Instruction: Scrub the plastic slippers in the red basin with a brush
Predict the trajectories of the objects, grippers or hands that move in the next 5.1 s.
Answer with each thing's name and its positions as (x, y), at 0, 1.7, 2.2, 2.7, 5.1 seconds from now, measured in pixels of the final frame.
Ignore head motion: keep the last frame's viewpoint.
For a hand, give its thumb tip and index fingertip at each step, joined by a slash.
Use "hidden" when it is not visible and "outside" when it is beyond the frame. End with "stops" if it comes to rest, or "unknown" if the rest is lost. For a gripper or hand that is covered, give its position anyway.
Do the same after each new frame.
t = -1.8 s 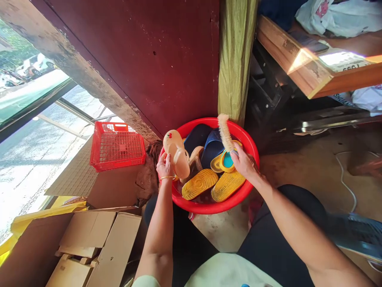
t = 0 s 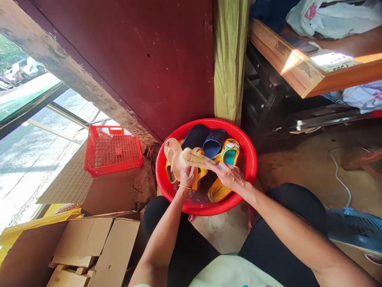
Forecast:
scrub brush with blue handle: (202, 162) (183, 183) (184, 184) (226, 145) (200, 167)
left hand: (197, 165)/(197, 162) (188, 167)/(199, 167) (190, 168)/(198, 167) (192, 161)/(195, 158) unknown
right hand: (222, 167)/(212, 158) (207, 185)/(192, 176) (208, 186)/(194, 178) (231, 158)/(231, 146) (214, 180)/(204, 170)

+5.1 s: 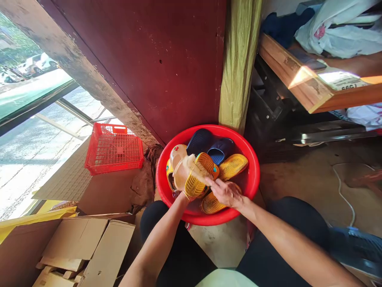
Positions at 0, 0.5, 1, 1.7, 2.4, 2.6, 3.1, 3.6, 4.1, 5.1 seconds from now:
scrub brush with blue handle: (202, 175) (219, 162) (220, 161) (220, 160) (233, 151) (233, 154) (229, 163) (230, 154) (233, 144) (222, 159)
yellow cartoon slipper with teal trim: hidden (204, 178) (201, 177) (196, 168) (208, 172) (207, 176) (208, 175) (225, 179) (225, 179) hidden
blue slide slipper: (221, 150) (221, 150) (221, 150) (221, 150) (221, 150) (221, 150) (221, 150) (258, 155) (255, 137) (219, 187)
right hand: (215, 189)/(206, 178) (226, 175)/(222, 163) unknown

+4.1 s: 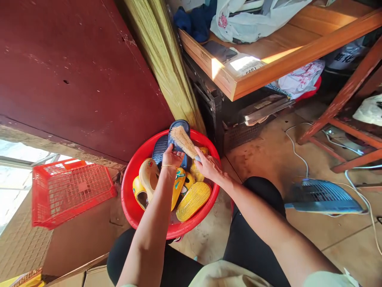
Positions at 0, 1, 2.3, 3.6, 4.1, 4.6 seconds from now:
scrub brush with blue handle: (187, 145) (182, 162) (180, 182) (170, 169) (174, 181) (178, 173)
blue slide slipper: (179, 142) (163, 191) (153, 184) (160, 188) (148, 184) (142, 182)
left hand: (173, 145)/(175, 148) (162, 189)/(158, 189) (159, 186)/(164, 177) (161, 186)/(158, 177) (139, 185)/(154, 178) (136, 185)/(138, 178)
right hand: (197, 161)/(196, 145) (184, 181)/(186, 161) (178, 184)/(173, 176) (185, 180)/(176, 171) (187, 194)/(176, 184) (194, 182)/(182, 175)

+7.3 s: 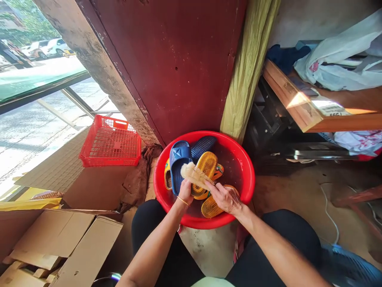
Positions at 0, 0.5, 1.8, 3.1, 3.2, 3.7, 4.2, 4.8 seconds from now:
scrub brush with blue handle: (199, 178) (195, 188) (228, 161) (208, 181) (215, 184) (209, 191) (216, 171) (216, 174)
yellow two-strap sandal: (204, 173) (202, 171) (212, 178) (196, 168) (205, 173) (191, 165) (203, 176) (201, 173)
plain yellow slipper with textured sole: (216, 203) (216, 203) (216, 203) (216, 203) (216, 203) (216, 203) (216, 203) (219, 196)
left hand: (196, 177)/(198, 175) (188, 170)/(199, 172) (205, 179)/(206, 177) (189, 169)/(197, 164) (198, 173)/(200, 166) (187, 167)/(187, 160) (201, 176)/(197, 167) (219, 212)/(215, 187)
right hand: (215, 188)/(208, 177) (211, 206)/(198, 194) (224, 170)/(224, 160) (217, 196)/(210, 184) (215, 188)/(209, 178) (224, 206)/(214, 197) (223, 186)/(218, 175) (223, 184)/(218, 175)

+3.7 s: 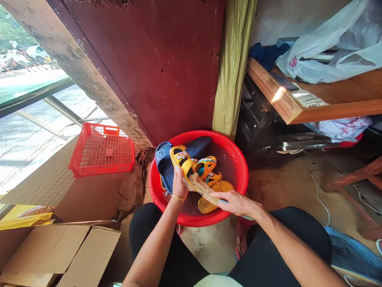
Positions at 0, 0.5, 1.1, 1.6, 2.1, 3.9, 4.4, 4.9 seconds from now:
scrub brush with blue handle: (205, 190) (211, 170) (211, 172) (224, 163) (213, 167) (221, 166) (216, 190) (211, 190)
yellow two-strap sandal: (184, 166) (197, 175) (194, 172) (194, 172) (194, 172) hidden hidden hidden
plain yellow slipper with textured sole: (215, 197) (215, 197) (215, 194) (214, 183) (208, 174) (199, 178) (187, 169) (193, 170)
left hand: (181, 168)/(182, 162) (196, 176)/(192, 168) (217, 210)/(212, 186) (211, 198)/(205, 173) (207, 189)/(198, 168) (202, 178)/(205, 177) (186, 170)/(195, 168) (192, 172)/(198, 172)
right hand: (220, 204)/(210, 196) (219, 184)/(213, 173) (218, 182)/(214, 173) (229, 176)/(225, 165) (219, 184)/(214, 173) (221, 173)/(218, 164) (223, 202)/(215, 194) (205, 184)/(203, 178)

